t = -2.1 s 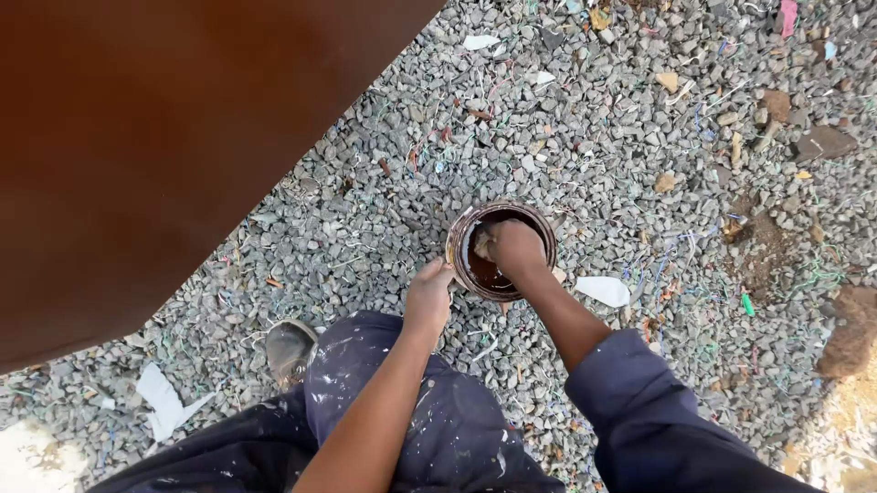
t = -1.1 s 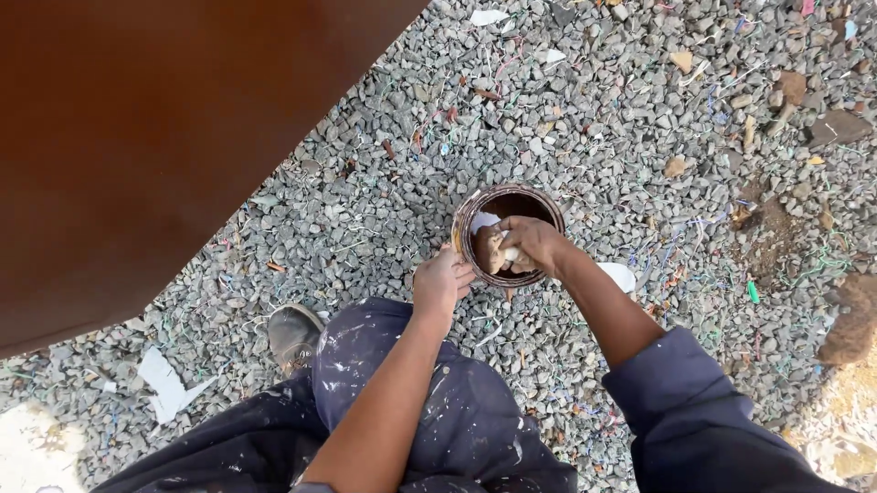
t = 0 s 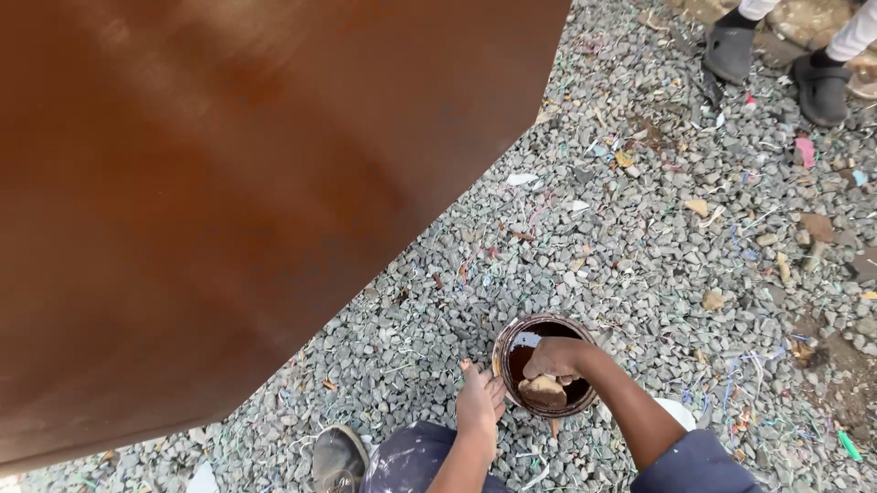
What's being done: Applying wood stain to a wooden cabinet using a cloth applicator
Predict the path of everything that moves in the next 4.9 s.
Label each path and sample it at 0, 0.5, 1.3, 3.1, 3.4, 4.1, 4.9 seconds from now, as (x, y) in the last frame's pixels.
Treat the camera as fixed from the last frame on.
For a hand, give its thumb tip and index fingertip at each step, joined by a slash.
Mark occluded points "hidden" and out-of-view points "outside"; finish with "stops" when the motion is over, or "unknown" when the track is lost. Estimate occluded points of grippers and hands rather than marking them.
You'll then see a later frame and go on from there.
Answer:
stain-soaked cloth applicator pad: (543, 390) (483, 331) (488, 157) (396, 262) (543, 117) (212, 418) (308, 316)
left hand: (466, 366)/(490, 373) (477, 360)/(486, 344) (450, 375)/(462, 376) (401, 456)/(381, 451) (426, 400)/(433, 390) outside outside
right hand: (530, 378)/(548, 361) (491, 326)/(477, 326) (500, 155)/(496, 173) (407, 273)/(406, 290) (550, 128)/(546, 119) (217, 425)/(201, 438) (315, 330)/(317, 319)

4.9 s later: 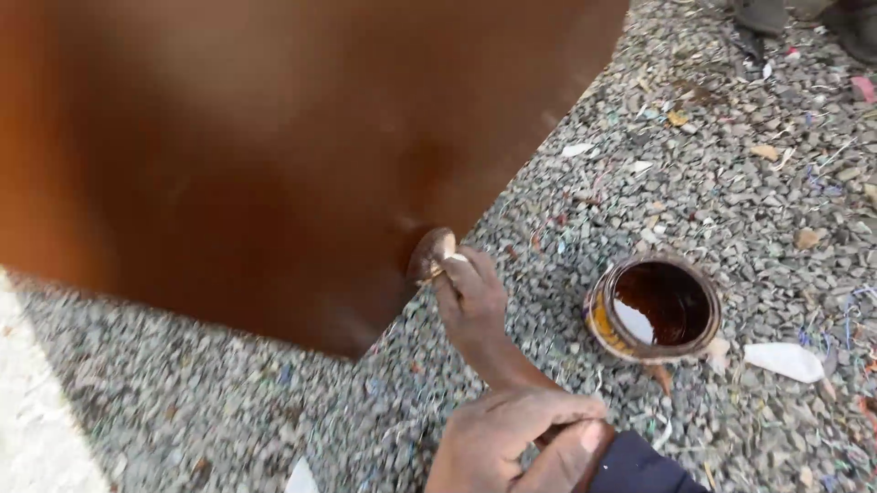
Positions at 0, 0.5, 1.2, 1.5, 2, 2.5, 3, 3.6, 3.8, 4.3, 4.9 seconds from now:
stain-soaked cloth applicator pad: (433, 256) (626, 37) (321, 390) (450, 347) (634, 314) (638, 320) (652, 328) (600, 264) (538, 178) (449, 210) (609, 36)
left hand: (593, 419)/(607, 399) (644, 268)/(639, 269) (665, 419)/(671, 411) (589, 416)/(595, 408) (625, 339)/(598, 319) (615, 334)/(599, 321) (617, 348)/(602, 329) (622, 305)/(608, 294) (670, 296)/(665, 279) unknown
right hand: (441, 271)/(444, 258) (639, 38)/(631, 32) (331, 411)/(316, 413) (460, 354)/(450, 333) (637, 317)/(629, 308) (645, 310)/(637, 310) (644, 317)/(643, 324) (612, 255)/(593, 260) (541, 193)/(545, 165) (471, 219)/(470, 214) (620, 36)/(627, 33)

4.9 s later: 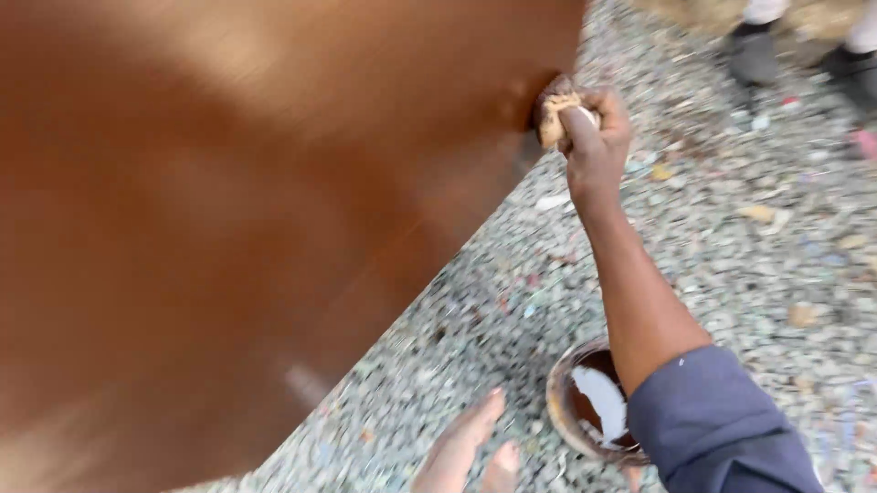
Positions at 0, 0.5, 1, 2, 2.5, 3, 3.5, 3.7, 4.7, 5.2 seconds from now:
stain-soaked cloth applicator pad: (558, 114) outside (574, 87) (253, 383) (619, 36) (317, 312) (366, 452) (566, 379) (613, 400) (626, 413)
left hand: (508, 432)/(498, 391) outside (519, 427)/(501, 353) outside (549, 408)/(548, 352) outside outside (500, 474)/(510, 450) (549, 451)/(546, 423) (540, 454)/(534, 427)
right hand: (569, 113)/(576, 112) outside (593, 101)/(589, 92) (331, 324)/(337, 315) (630, 40)/(618, 25) (313, 340)/(326, 325) (371, 453)/(356, 433) (571, 384)/(575, 361) (621, 384)/(615, 383) (618, 396)/(609, 405)

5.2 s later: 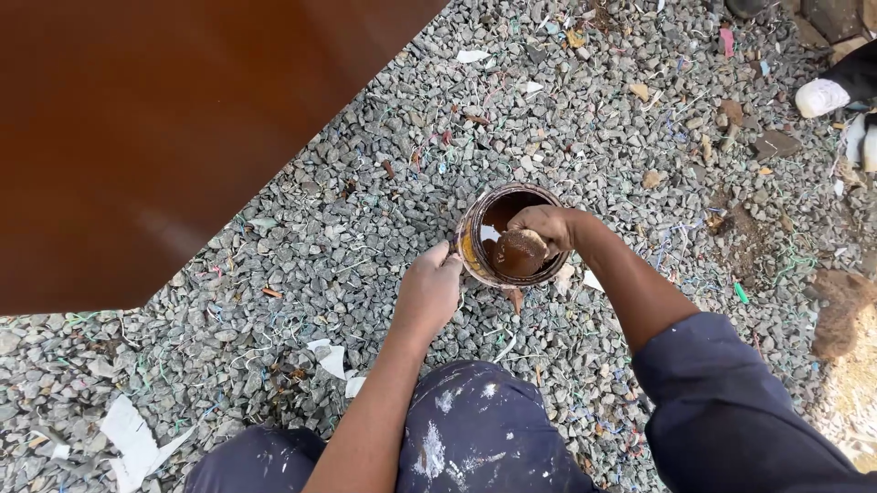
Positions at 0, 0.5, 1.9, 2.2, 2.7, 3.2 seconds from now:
stain-soaked cloth applicator pad: (519, 252) (520, 247) outside outside outside outside
left hand: (466, 263)/(455, 250) (461, 257)/(449, 244) (411, 235)/(394, 166) (358, 215)/(355, 197) (397, 415)/(409, 353) (388, 251)/(387, 214)
right hand: (515, 238)/(507, 246) (505, 232)/(510, 240) outside outside outside outside

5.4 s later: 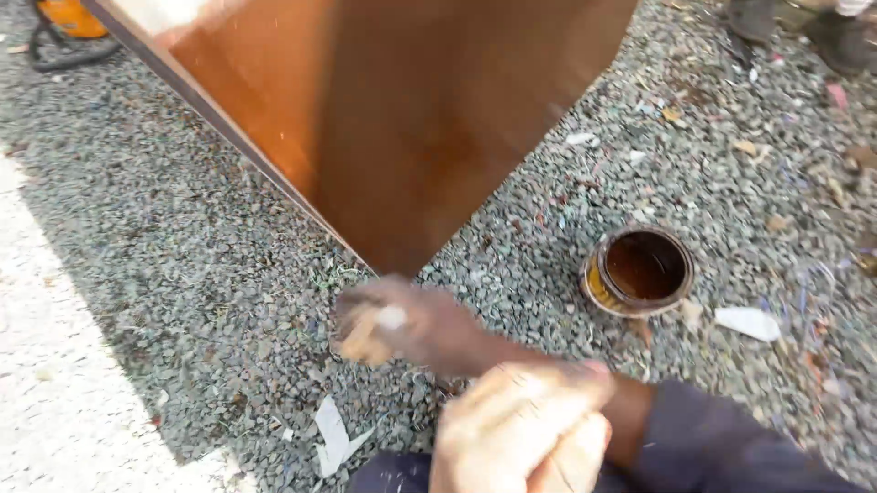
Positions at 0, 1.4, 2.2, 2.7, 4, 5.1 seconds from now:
stain-soaked cloth applicator pad: (366, 325) (631, 275) (594, 219) outside (447, 123) outside
left hand: (610, 400)/(619, 375) (589, 302)/(581, 276) (626, 253)/(622, 249) (638, 189)/(636, 180) outside outside
right hand: (367, 318)/(348, 303) (646, 263)/(639, 267) (602, 206)/(597, 220) (576, 4)/outside (414, 116)/(423, 137) outside/(571, 1)

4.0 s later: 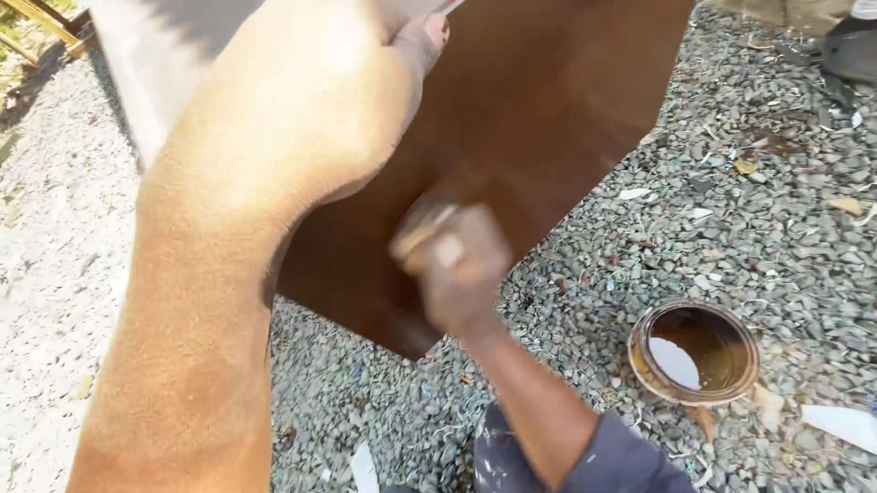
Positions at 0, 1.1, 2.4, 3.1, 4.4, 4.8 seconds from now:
stain-soaked cloth applicator pad: (426, 234) (548, 109) (563, 74) (592, 340) (684, 362) (689, 357)
left hand: (414, 5)/(386, 67) (441, 32)/(408, 70) (454, 16)/(406, 70) (514, 373)/(530, 349) (617, 363)/(611, 363) (619, 367)/(613, 367)
right hand: (395, 230)/(404, 248) (556, 100)/(563, 110) (571, 62)/(585, 70) (596, 335)/(596, 335) (685, 354)/(680, 345) (664, 335)/(674, 333)

